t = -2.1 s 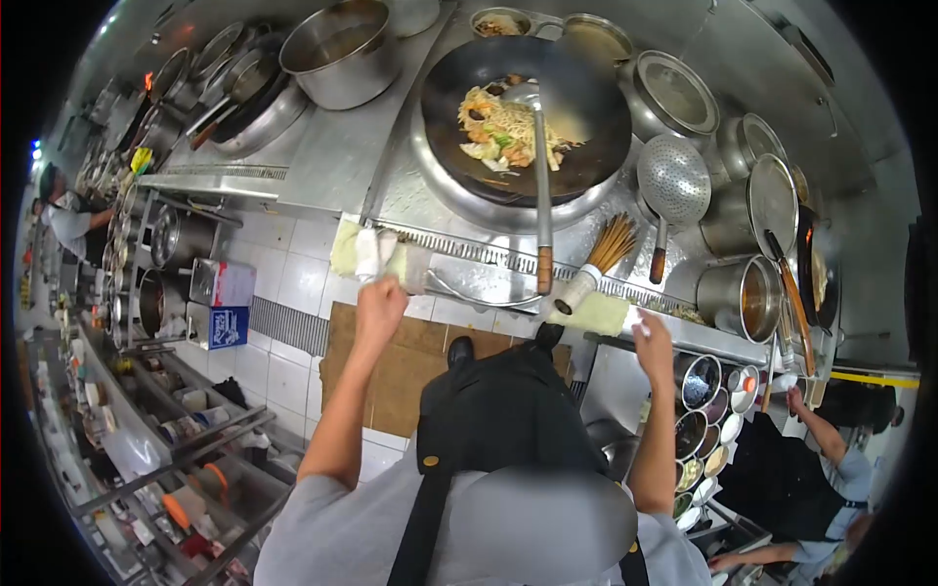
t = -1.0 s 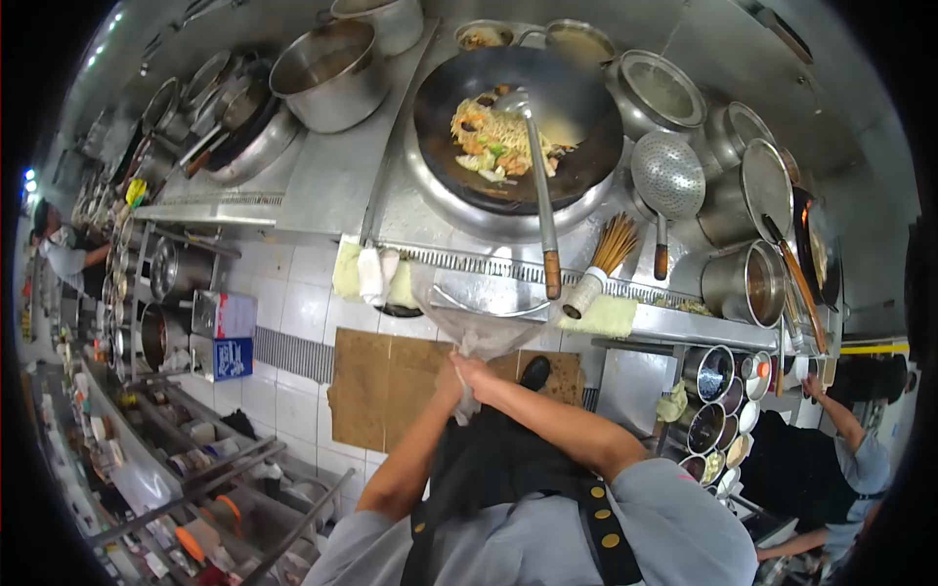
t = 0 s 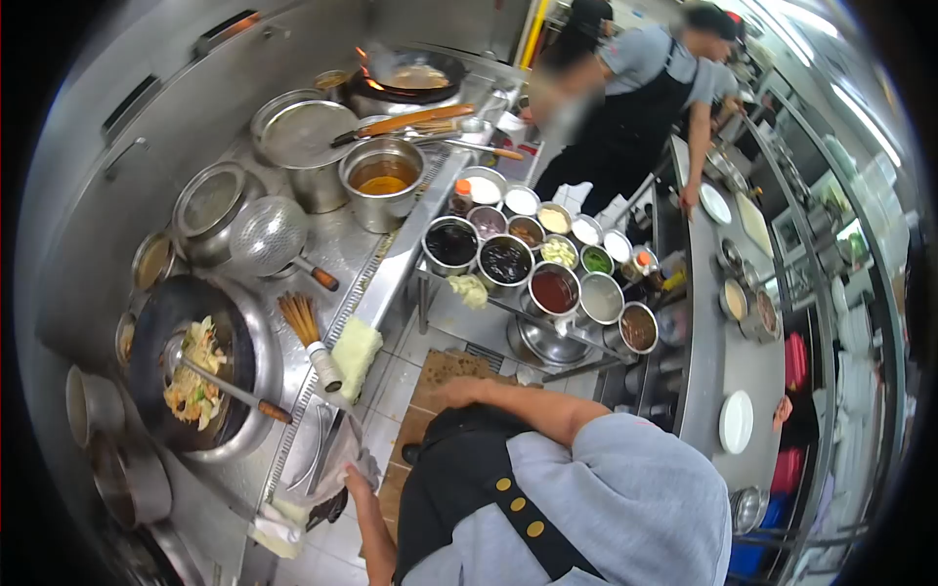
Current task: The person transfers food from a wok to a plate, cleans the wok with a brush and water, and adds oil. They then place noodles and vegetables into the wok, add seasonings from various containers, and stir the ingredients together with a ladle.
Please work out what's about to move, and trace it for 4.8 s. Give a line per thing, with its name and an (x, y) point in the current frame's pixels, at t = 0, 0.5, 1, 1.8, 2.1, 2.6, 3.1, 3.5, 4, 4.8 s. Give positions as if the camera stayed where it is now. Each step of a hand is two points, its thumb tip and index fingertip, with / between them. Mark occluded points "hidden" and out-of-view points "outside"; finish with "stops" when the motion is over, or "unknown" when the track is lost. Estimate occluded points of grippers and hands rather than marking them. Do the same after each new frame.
long steel ladle with wooden handle: (223, 385) (223, 385) (223, 385) (223, 385) (223, 385) (223, 385) (187, 385) (167, 402) (224, 382) (224, 381)
handful of chopped green scallions: hidden hidden hidden (595, 262) (603, 257) (568, 187) (198, 270) (178, 349) hidden hidden
left hand: (349, 457)/(364, 456) (404, 473)/(401, 472) (433, 468)/(425, 463) (448, 468)/(439, 461) (441, 473)/(435, 469) (363, 470)/(370, 466) (199, 416)/(214, 402) (159, 439)/(172, 423) (267, 407)/(281, 397) (431, 464)/(426, 459)
right hand: (450, 403)/(435, 397) (583, 282)/(576, 276) (591, 257)/(586, 258) (594, 259)/(593, 255) (603, 251)/(601, 252) (569, 195)/(566, 194) (203, 272)/(207, 270) (175, 357)/(184, 349) (287, 341)/(287, 339) (639, 258)/(638, 254)

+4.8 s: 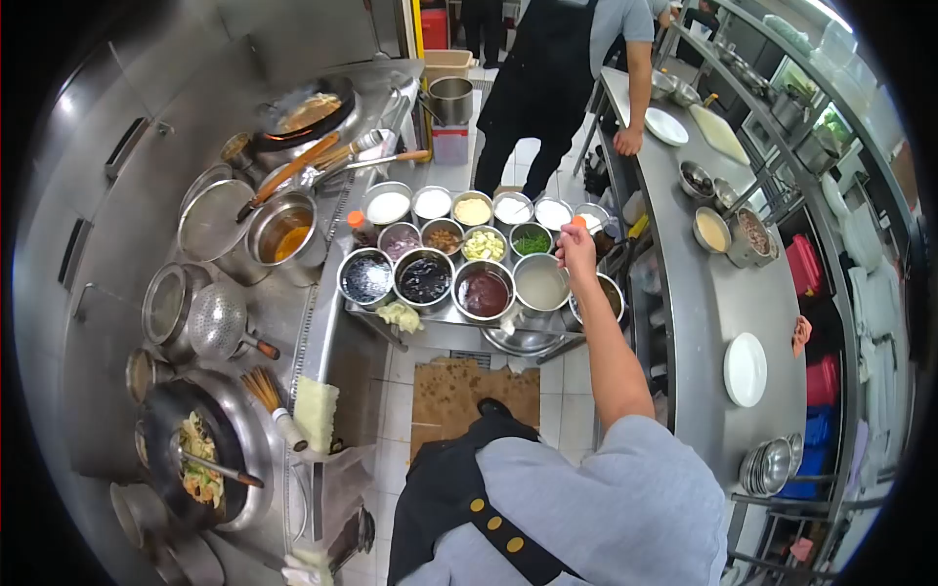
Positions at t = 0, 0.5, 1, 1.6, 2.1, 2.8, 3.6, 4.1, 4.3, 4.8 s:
folded white cloth: (305, 571) (305, 571) (305, 571) (305, 571) (305, 571) (305, 571) (305, 571) (297, 562) (290, 570) (259, 554)
handful of chopped green scallions: hidden hidden hidden (530, 207) (384, 287) (195, 479) (195, 479) (195, 479) (195, 479) hidden
left hand: (397, 500)/(397, 494) (439, 520)/(433, 519) (511, 549)/(510, 548) (457, 537)/(456, 533) (451, 575)/(449, 570) (451, 582)/(451, 577) outside (303, 564)/(290, 570) (290, 569)/(281, 571) (249, 554)/(248, 543)
right hand: (559, 232)/(559, 227) (519, 239)/(517, 239) (519, 240)/(518, 238) (529, 209)/(529, 209) (369, 295)/(374, 296) (166, 474)/(163, 471) (236, 499)/(216, 489) (232, 495)/(223, 475) (215, 490)/(213, 475) (229, 474)/(205, 472)

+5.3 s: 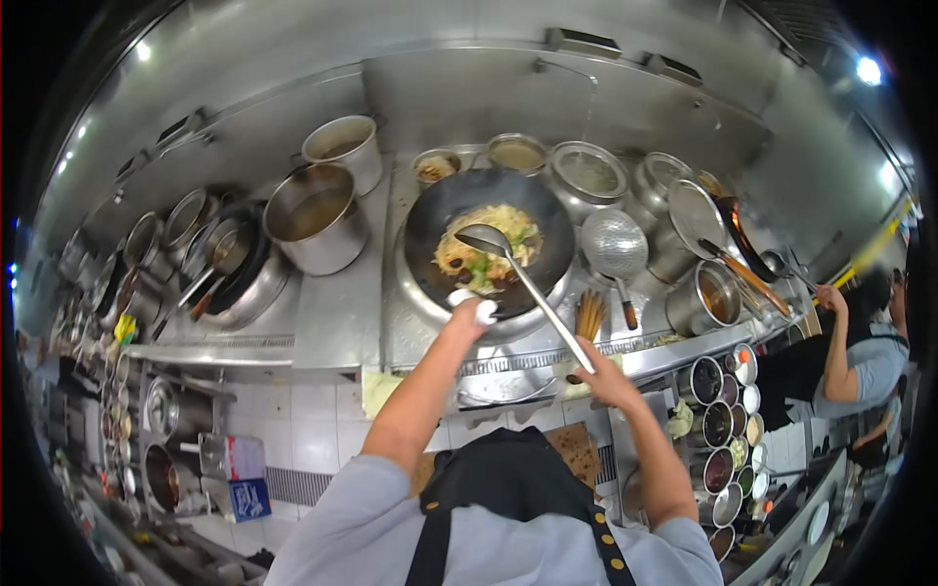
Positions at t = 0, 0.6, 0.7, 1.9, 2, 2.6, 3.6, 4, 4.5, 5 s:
long steel ladle with wooden handle: (535, 292) (546, 290) (548, 287) (540, 251) (530, 250) (545, 291) (550, 255) (520, 275) (493, 283) (537, 287)
large black wok: (488, 243) (486, 256) (482, 271) (487, 245) stops
folded white cloth: (475, 305) (461, 337) (454, 363) (375, 431) (376, 430) (372, 448) (382, 457) (381, 457) (377, 450) (371, 461)
noodles with mixed vegetables: (488, 246) (486, 233) (492, 216) (484, 246) (484, 246) (484, 248) (486, 250) (465, 253) (464, 264) (482, 254)
left hand: (480, 294)/(482, 293) (468, 334)/(466, 322) (466, 351)/(463, 334) (361, 416)/(376, 411) (360, 416)/(375, 411) (363, 433)/(367, 429) (378, 440)/(374, 433) (374, 442)/(372, 435) (372, 435)/(368, 428) (371, 448)/(363, 439)
right hand: (578, 367)/(580, 331) (583, 350)/(582, 315) (584, 351)/(585, 313) (545, 295)/(557, 271) (540, 291)/(550, 268) (608, 357)/(598, 320) (550, 308)/(561, 285) (540, 301)/(535, 299) (514, 338)/(518, 304) (588, 345)/(576, 308)

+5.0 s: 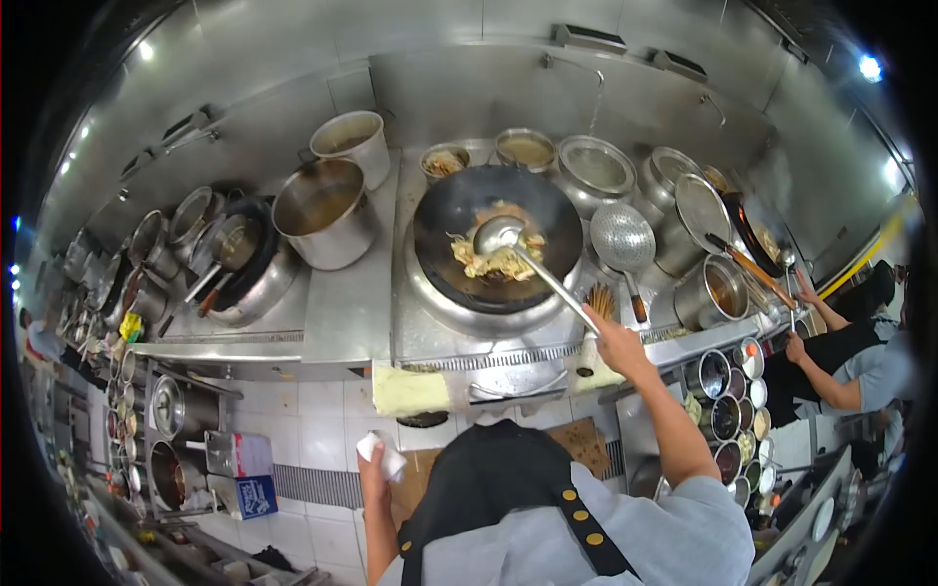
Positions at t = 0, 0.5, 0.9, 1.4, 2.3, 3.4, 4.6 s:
long steel ladle with wooden handle: (548, 280) (583, 272) (549, 234) (496, 276) (565, 271) (553, 279) (525, 236)
folded white cloth: (383, 456) (406, 435) (419, 433) (411, 443) (403, 375) (406, 387) (408, 389)
left hand: (382, 442)/(374, 433) (409, 420)/(401, 410) (422, 422)/(414, 410) (410, 428)/(404, 420) (413, 381)/(404, 361) (407, 382)/(385, 371) (393, 401)/(368, 386)
right hand: (600, 337)/(588, 299) (614, 338)/(614, 306) (562, 287)/(569, 258) (519, 322)/(522, 299) (575, 328)/(579, 302) (583, 297)/(570, 297) (561, 292)/(557, 259)

